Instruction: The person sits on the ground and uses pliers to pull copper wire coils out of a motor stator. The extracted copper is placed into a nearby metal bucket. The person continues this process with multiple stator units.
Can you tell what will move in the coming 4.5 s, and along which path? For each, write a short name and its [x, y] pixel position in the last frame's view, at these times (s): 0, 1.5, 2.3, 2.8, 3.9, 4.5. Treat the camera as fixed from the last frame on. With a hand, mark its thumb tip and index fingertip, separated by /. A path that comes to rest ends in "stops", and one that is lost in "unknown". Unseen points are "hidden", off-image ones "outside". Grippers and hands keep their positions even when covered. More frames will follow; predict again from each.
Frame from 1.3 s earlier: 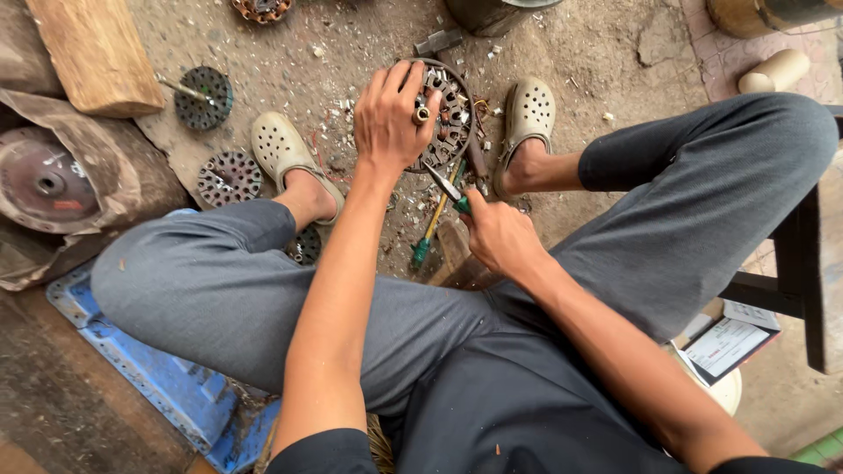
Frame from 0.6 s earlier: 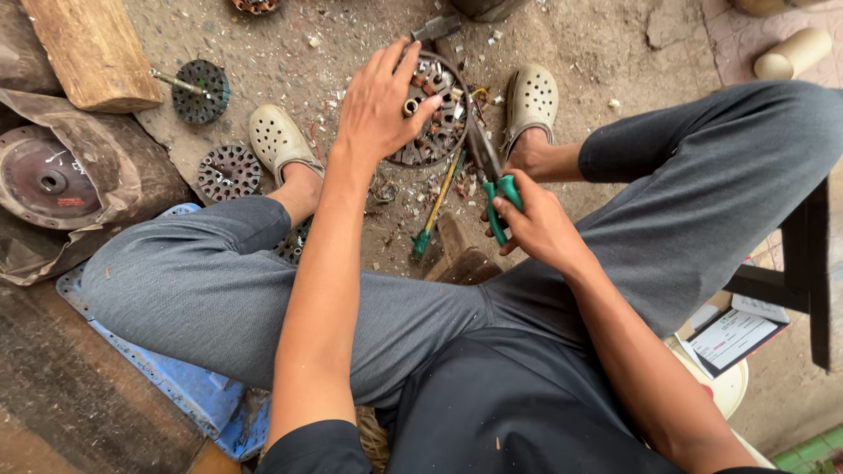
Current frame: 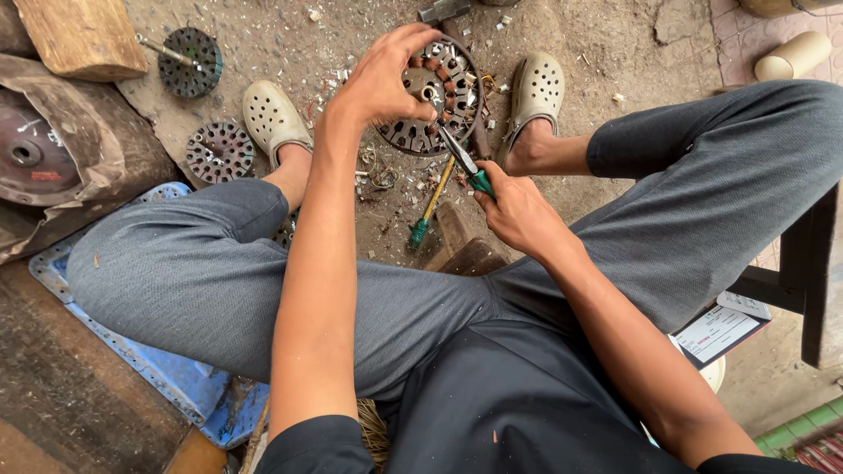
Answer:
green-handled pliers: [472, 169] [471, 153] [475, 144] [484, 132] [481, 142] [587, 19]
copper wire coil: hidden hidden hidden hidden [442, 107] outside
left hand: [428, 115]/[435, 31] [449, 85]/[422, 20] [452, 82]/[420, 20] [446, 64]/[411, 26] [436, 66]/[426, 29] [437, 55]/[426, 19]
right hand: [475, 192]/[476, 167] [466, 155]/[459, 167] [463, 177]/[478, 165] [508, 145]/[513, 111] [486, 156]/[494, 180] [571, 73]/[561, 39]

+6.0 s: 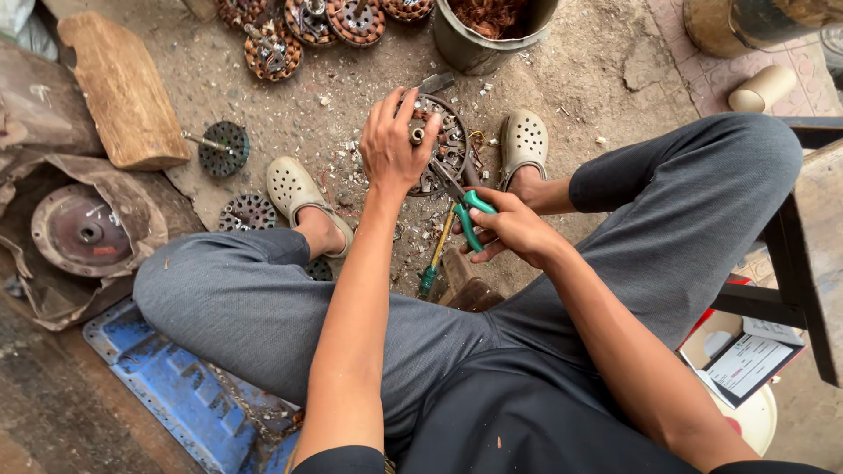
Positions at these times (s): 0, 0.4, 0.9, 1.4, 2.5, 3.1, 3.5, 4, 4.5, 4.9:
green-handled pliers: [461, 198] [462, 197] [458, 192] [471, 192] [476, 208] [468, 203] [470, 200] [471, 189] stops
left hand: [434, 114]/[411, 91] [439, 115]/[413, 91] [436, 115]/[410, 92] [433, 109]/[409, 88] [450, 131]/[424, 94] [448, 127]/[427, 96] [450, 120]/[425, 100] stops
right hand: [471, 212]/[461, 194] [465, 210]/[470, 215] [464, 203]/[472, 205] [503, 212]/[490, 204] [485, 235]/[474, 198] [472, 223]/[471, 186] [473, 215]/[469, 189] [488, 214]/[487, 192] [467, 205]/[474, 215] [470, 220]/[464, 228]

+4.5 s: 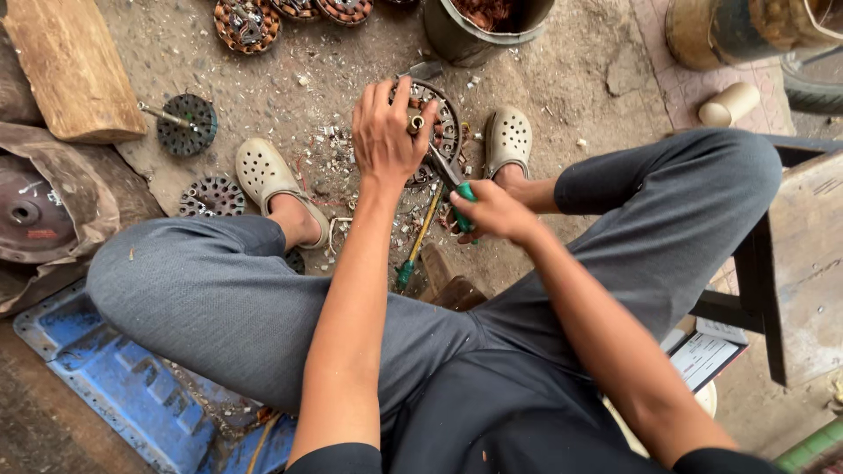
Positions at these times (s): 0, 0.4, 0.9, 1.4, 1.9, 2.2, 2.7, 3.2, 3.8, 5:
green-handled pliers: [456, 187] [460, 182] [482, 162] [472, 181] [460, 192] [465, 196] [466, 189] [472, 191] [475, 175] [481, 170]
round motor stator with shaft: [418, 129] [418, 127] [432, 121] [423, 141] [431, 141] [437, 141] [435, 138] [434, 138] [429, 119] [427, 121]
left hand: [432, 99]/[403, 80] [438, 99]/[410, 75] [445, 96]/[411, 68] [442, 115]/[399, 85] [445, 116]/[412, 90] [451, 114]/[418, 88] [446, 112]/[414, 88] [444, 111]/[413, 87] [443, 103]/[410, 72] [446, 102]/[413, 87]
right hand: [450, 194]/[456, 205] [456, 210]/[448, 217] [491, 188]/[503, 142] [484, 208]/[489, 182] [480, 222]/[474, 194] [469, 221]/[473, 194] [466, 211]/[466, 196] [479, 215]/[478, 201] [482, 198]/[491, 177] [493, 200]/[504, 160]

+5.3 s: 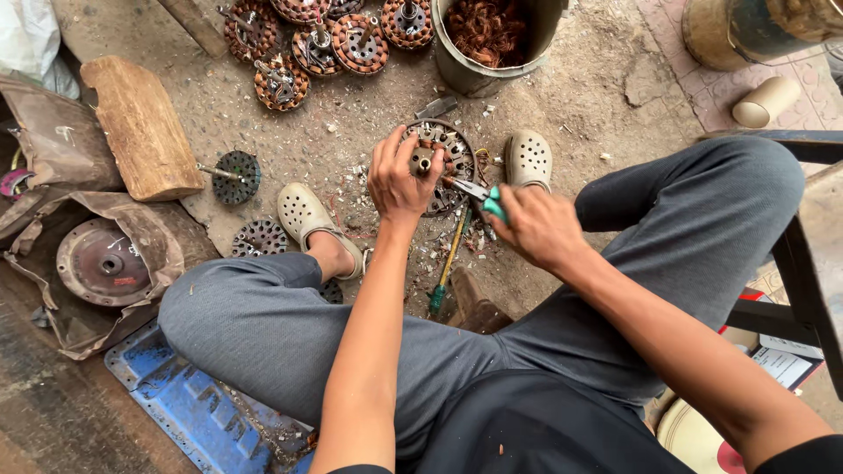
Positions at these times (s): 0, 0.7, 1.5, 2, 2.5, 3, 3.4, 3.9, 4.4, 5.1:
green-handled pliers: [485, 196] [550, 152] [570, 123] [512, 165] [494, 206] [495, 197] [490, 200] stops
copper wire coil: [448, 172] [552, 101] hidden hidden hidden hidden hidden hidden hidden hidden
right hand: [491, 218]/[505, 187] [539, 186]/[529, 166] [558, 153]/[564, 114] [528, 207]/[505, 164] [505, 232]/[497, 197] [506, 219]/[496, 191] [504, 229]/[512, 200] [510, 221]/[517, 204] [515, 213]/[511, 203] [514, 213]/[512, 201]

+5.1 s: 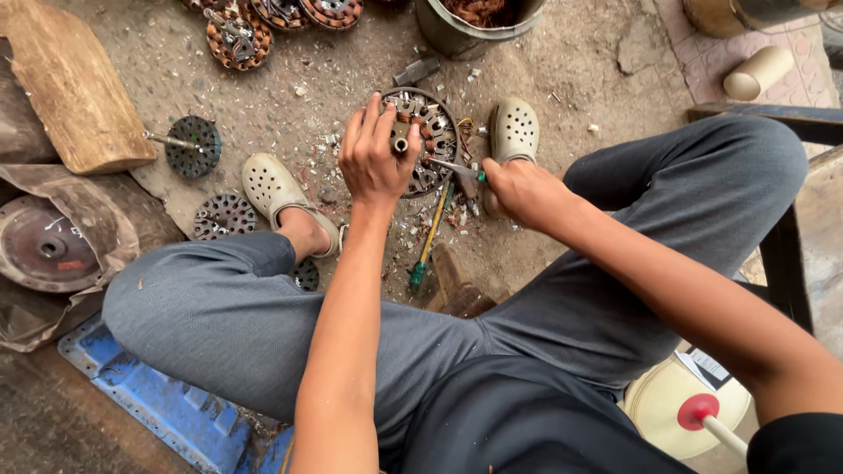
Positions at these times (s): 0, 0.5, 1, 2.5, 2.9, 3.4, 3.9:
green-handled pliers: [472, 172] [468, 176] [459, 173] [481, 173] [477, 147] [477, 165] [473, 171]
round motor stator with shaft: [408, 144] [412, 142] [407, 141] [427, 140] [425, 126] [427, 130] [416, 142]
left hand: [413, 122]/[390, 105] [414, 126]/[392, 105] [415, 123]/[391, 102] [431, 119]/[411, 106] [431, 98]/[410, 88] [432, 107]/[411, 96] [422, 117]/[392, 93]
right hand: [498, 190]/[496, 177] [495, 185]/[482, 165] [488, 183]/[485, 180] [471, 178]/[483, 203] [468, 154]/[495, 136] [467, 144]/[488, 114] [501, 202]/[493, 178]

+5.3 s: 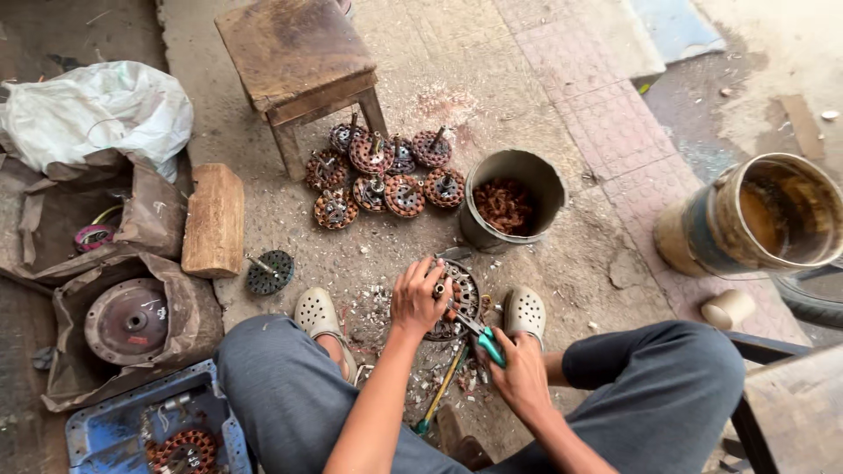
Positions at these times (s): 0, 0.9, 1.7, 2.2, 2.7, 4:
green-handled pliers: [481, 332] [485, 330] [493, 321] [478, 330] [490, 306] [521, 333]
round motor stator with shaft: [441, 298] [444, 295] [446, 290] [443, 288] [445, 286] [448, 280]
copper wire coil: [449, 313] [455, 313] [459, 305] [457, 300] [455, 293] [509, 286]
left hand: [448, 276]/[438, 263] [446, 277]/[437, 262] [448, 273]/[438, 259] [444, 270]/[440, 255] [445, 267]/[439, 252] [447, 265]/[444, 245]
right hand: [485, 355]/[493, 322] [501, 346]/[504, 339] [499, 346]/[506, 351] [483, 349]/[485, 353] [494, 322]/[508, 302] [516, 360]/[509, 352]

